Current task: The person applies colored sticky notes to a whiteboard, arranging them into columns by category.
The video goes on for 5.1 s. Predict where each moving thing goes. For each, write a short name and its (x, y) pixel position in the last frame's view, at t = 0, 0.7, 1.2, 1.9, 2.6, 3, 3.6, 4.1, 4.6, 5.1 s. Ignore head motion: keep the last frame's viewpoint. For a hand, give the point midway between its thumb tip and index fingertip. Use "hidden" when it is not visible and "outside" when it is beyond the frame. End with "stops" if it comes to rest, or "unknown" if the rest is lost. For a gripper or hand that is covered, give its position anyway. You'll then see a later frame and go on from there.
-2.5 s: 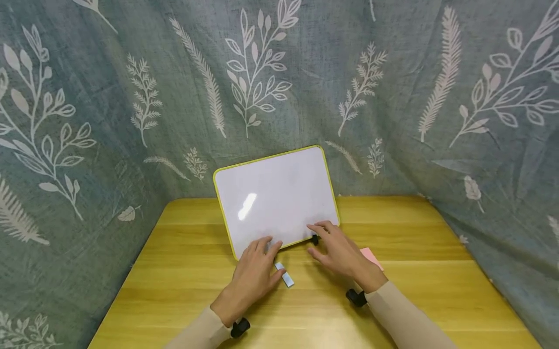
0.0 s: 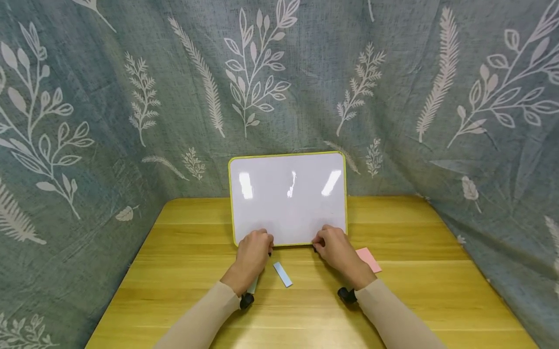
narrow green sticky note pad: (253, 284) (253, 284) (253, 284) (253, 284) (253, 284) (253, 284) (258, 277) stops
left hand: (278, 243) (278, 243) (278, 244) (279, 246) (266, 269) (260, 279) (265, 275) stops
right hand: (320, 242) (321, 243) (321, 242) (322, 244) (312, 250) (300, 257) (281, 270) (273, 272) (270, 274) (268, 276)

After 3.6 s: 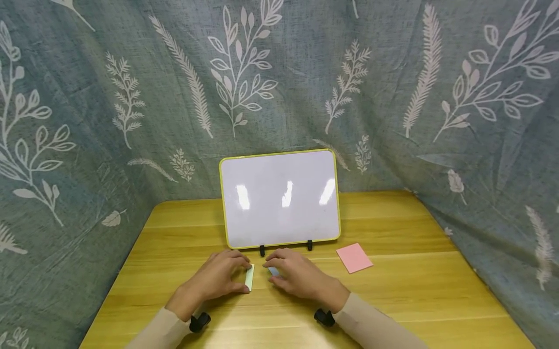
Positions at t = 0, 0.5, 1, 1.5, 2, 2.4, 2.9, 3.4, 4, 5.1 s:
right hand: (273, 269) (265, 271) (263, 273) (261, 276) stops

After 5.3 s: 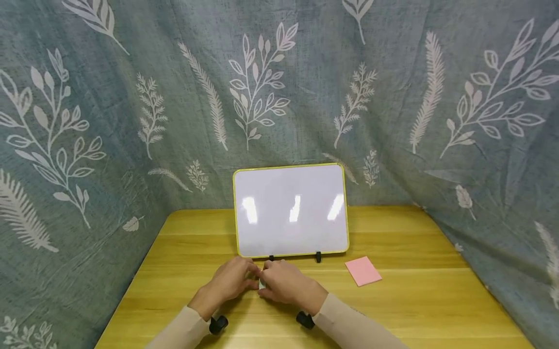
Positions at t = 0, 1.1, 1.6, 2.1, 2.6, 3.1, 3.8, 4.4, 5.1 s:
green sticky note strip: hidden hidden (262, 272) (263, 267) (266, 260) (268, 238) (264, 206) (260, 200) (259, 193)
left hand: (267, 279) (267, 281) (267, 278) (267, 276) (268, 275) (269, 276) (272, 281) (272, 272) (244, 202)
right hand: (267, 281) (269, 269) (269, 263) (271, 256) (275, 245) (278, 230) (277, 210) (273, 206) (270, 198)

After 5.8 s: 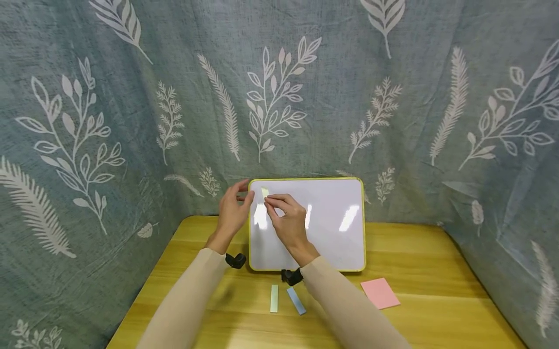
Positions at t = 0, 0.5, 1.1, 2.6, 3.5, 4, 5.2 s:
green sticky note strip: (266, 194) (262, 192) (263, 192) (260, 197) (255, 199) stops
left hand: (259, 186) (261, 182) (265, 181) (267, 182) (261, 183) (261, 181) (250, 209)
right hand: (272, 200) (269, 197) (269, 198) (268, 208) (264, 214) (266, 221) (274, 254)

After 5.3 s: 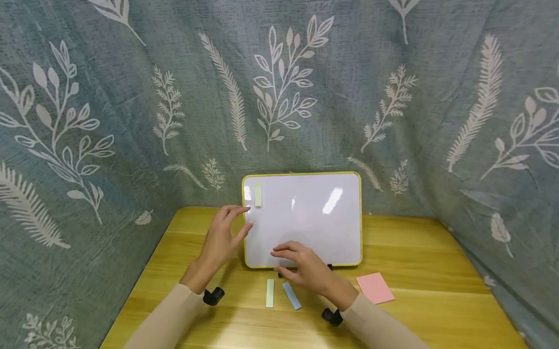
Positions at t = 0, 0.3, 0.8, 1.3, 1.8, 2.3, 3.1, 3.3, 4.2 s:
left hand: (258, 215) (265, 234) (271, 260) (272, 277) (273, 285) stops
right hand: (280, 259) (278, 267) (277, 280) (277, 287) (278, 291) (277, 294) (277, 290) (278, 290) (283, 282)

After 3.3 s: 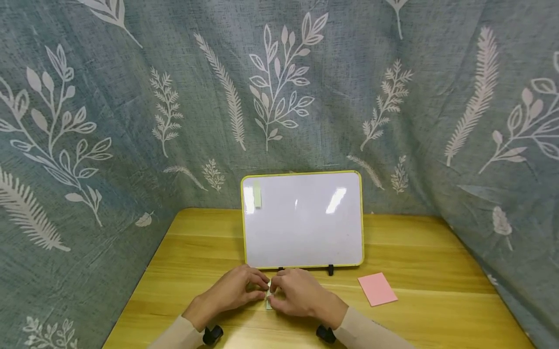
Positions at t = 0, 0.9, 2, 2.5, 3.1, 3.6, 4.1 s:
green sticky note strip: hidden hidden (265, 287) (264, 286) (267, 282) (269, 276) (271, 258)
right hand: (277, 290) (282, 283) (275, 281) (273, 277) (275, 269) (278, 263) (282, 251)

